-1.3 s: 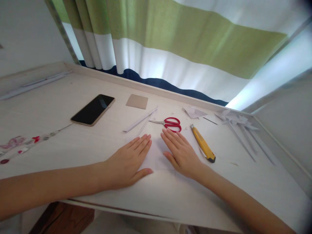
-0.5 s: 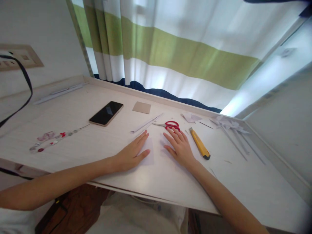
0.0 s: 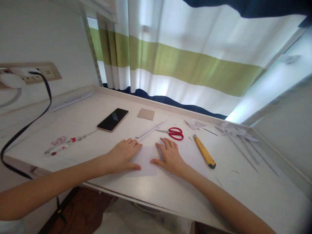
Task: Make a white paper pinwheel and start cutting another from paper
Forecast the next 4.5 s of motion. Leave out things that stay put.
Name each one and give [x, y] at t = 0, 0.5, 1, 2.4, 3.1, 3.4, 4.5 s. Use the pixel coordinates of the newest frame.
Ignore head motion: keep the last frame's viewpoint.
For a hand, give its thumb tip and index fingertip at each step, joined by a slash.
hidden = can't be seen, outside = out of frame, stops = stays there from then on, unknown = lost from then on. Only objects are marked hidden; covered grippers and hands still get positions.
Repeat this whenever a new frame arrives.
white paper sheet: [143, 161] [146, 163] [162, 152] [164, 148] [168, 169] stops
left hand: [140, 167]/[142, 149] [144, 167]/[148, 143] [161, 141]/[159, 146] [164, 149]/[164, 157] [167, 164]/[163, 173] [167, 165]/[162, 174] [167, 163]/[164, 170]
right hand: [152, 162]/[156, 145] [155, 156]/[154, 148] [174, 144]/[171, 143] [166, 161]/[162, 155] [166, 157]/[165, 159] [165, 158]/[167, 159] [168, 154]/[168, 157]

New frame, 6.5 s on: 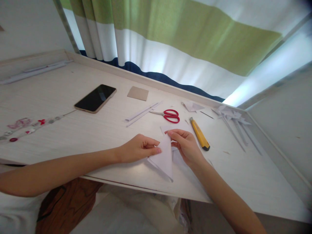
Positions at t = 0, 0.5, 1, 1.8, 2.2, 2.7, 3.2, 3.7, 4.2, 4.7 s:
white paper sheet: [163, 157] [163, 158] [163, 159] [162, 159] [162, 161] [161, 157] [161, 156] [160, 153] [160, 150] [161, 147]
left hand: [162, 151]/[153, 158] [161, 153]/[151, 158] [161, 153]/[156, 160] [161, 152]/[162, 158] [161, 152]/[163, 158] [160, 149]/[161, 154] [160, 147]/[159, 153] [159, 145]/[159, 149] [159, 143]/[157, 147] [159, 141]/[157, 146]
right hand: [169, 133]/[166, 134] [169, 133]/[168, 134] [170, 132]/[168, 135] [168, 133]/[166, 137] [168, 134]/[168, 138] [167, 134]/[165, 138] [164, 137]/[166, 142] [164, 137]/[164, 142] [162, 139]/[164, 146] [162, 139]/[165, 148]

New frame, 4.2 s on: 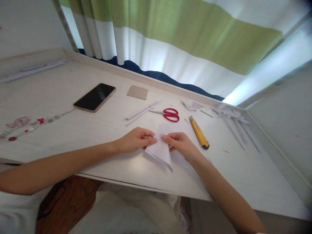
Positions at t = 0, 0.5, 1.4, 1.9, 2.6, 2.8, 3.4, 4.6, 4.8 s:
white paper sheet: [160, 149] [160, 146] [159, 138] [159, 135] [156, 130] [156, 128] [155, 127] [151, 126] [151, 124]
left hand: [159, 142]/[156, 146] [158, 139]/[157, 145] [158, 136]/[155, 139] [156, 131]/[155, 134] [154, 126]/[153, 129] [154, 125]/[152, 127] [153, 124]/[152, 126] [159, 127]/[161, 133] [159, 126]/[161, 131]
right hand: [162, 137]/[164, 145] [162, 138]/[165, 147] [163, 136]/[169, 148] [164, 137]/[173, 148] [166, 135]/[171, 143] [165, 135]/[170, 141] [167, 135]/[168, 137] [171, 113]/[166, 110] [171, 114]/[167, 113]

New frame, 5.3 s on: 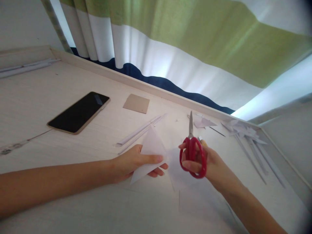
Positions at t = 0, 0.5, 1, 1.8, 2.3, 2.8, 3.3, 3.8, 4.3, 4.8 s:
white paper sheet: [151, 153] [150, 147] [150, 149] [150, 152] stops
red-handled scissors: [192, 150] [184, 183] [191, 196] [191, 204] [191, 202] [191, 204] [189, 201] [188, 203] [187, 203] [186, 203]
left hand: [165, 159]/[165, 161] [166, 155]/[167, 157] [167, 158]/[168, 160] [168, 162]/[168, 164] [168, 164]/[168, 167] stops
right hand: [183, 160]/[182, 149] [181, 192]/[175, 180] [188, 196]/[174, 188] [188, 199]/[172, 195] [186, 198]/[172, 195] [189, 202]/[172, 198] [185, 198]/[171, 196] [185, 201]/[171, 199] [183, 198]/[169, 200] [180, 198]/[170, 202]

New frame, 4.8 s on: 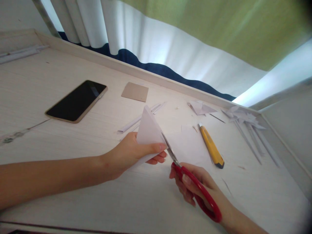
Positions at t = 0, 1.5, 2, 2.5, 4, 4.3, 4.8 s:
white paper sheet: [148, 136] [149, 136] [151, 137] [150, 136] [150, 139] stops
red-handled scissors: [186, 178] [185, 179] [186, 177] [186, 180] [183, 184] stops
left hand: [169, 146]/[166, 148] [170, 146]/[166, 147] [165, 144]/[163, 147] [166, 142]/[162, 153] [167, 148]/[161, 158] [166, 147]/[160, 158] [168, 151]/[163, 161]
right hand: [181, 175]/[171, 179] [178, 176]/[175, 183] [180, 174]/[174, 182] [183, 181]/[171, 184] [178, 181]/[175, 190] [176, 181]/[173, 189] [177, 184]/[174, 189]

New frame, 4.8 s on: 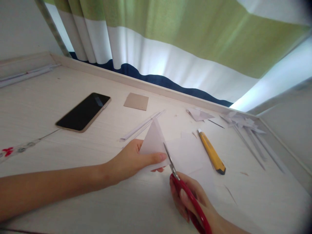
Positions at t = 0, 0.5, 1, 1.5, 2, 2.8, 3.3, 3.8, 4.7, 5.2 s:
white paper sheet: [153, 148] [152, 148] [153, 150] [154, 153] [154, 153] [156, 158] [156, 158] [157, 162] [156, 162] [158, 166]
red-handled scissors: [183, 190] [183, 190] [182, 191] [182, 193] [182, 194] [182, 196] [181, 196] [182, 198] stops
left hand: [168, 157]/[164, 167] [168, 157]/[163, 165] [168, 160]/[163, 170] [168, 165]/[164, 173] [169, 165]/[164, 174] [171, 170]/[165, 182] [171, 169]/[165, 181] [171, 174]/[167, 184] [172, 176]/[165, 187] [172, 179]/[168, 188]
right hand: [177, 189]/[175, 195] [175, 189]/[175, 199] [175, 190]/[172, 196] [177, 196]/[174, 200] [177, 193]/[173, 197] [177, 198]/[168, 198] [176, 198]/[168, 198] [178, 199]/[166, 196] [178, 198]/[168, 201] [176, 201]/[163, 195]

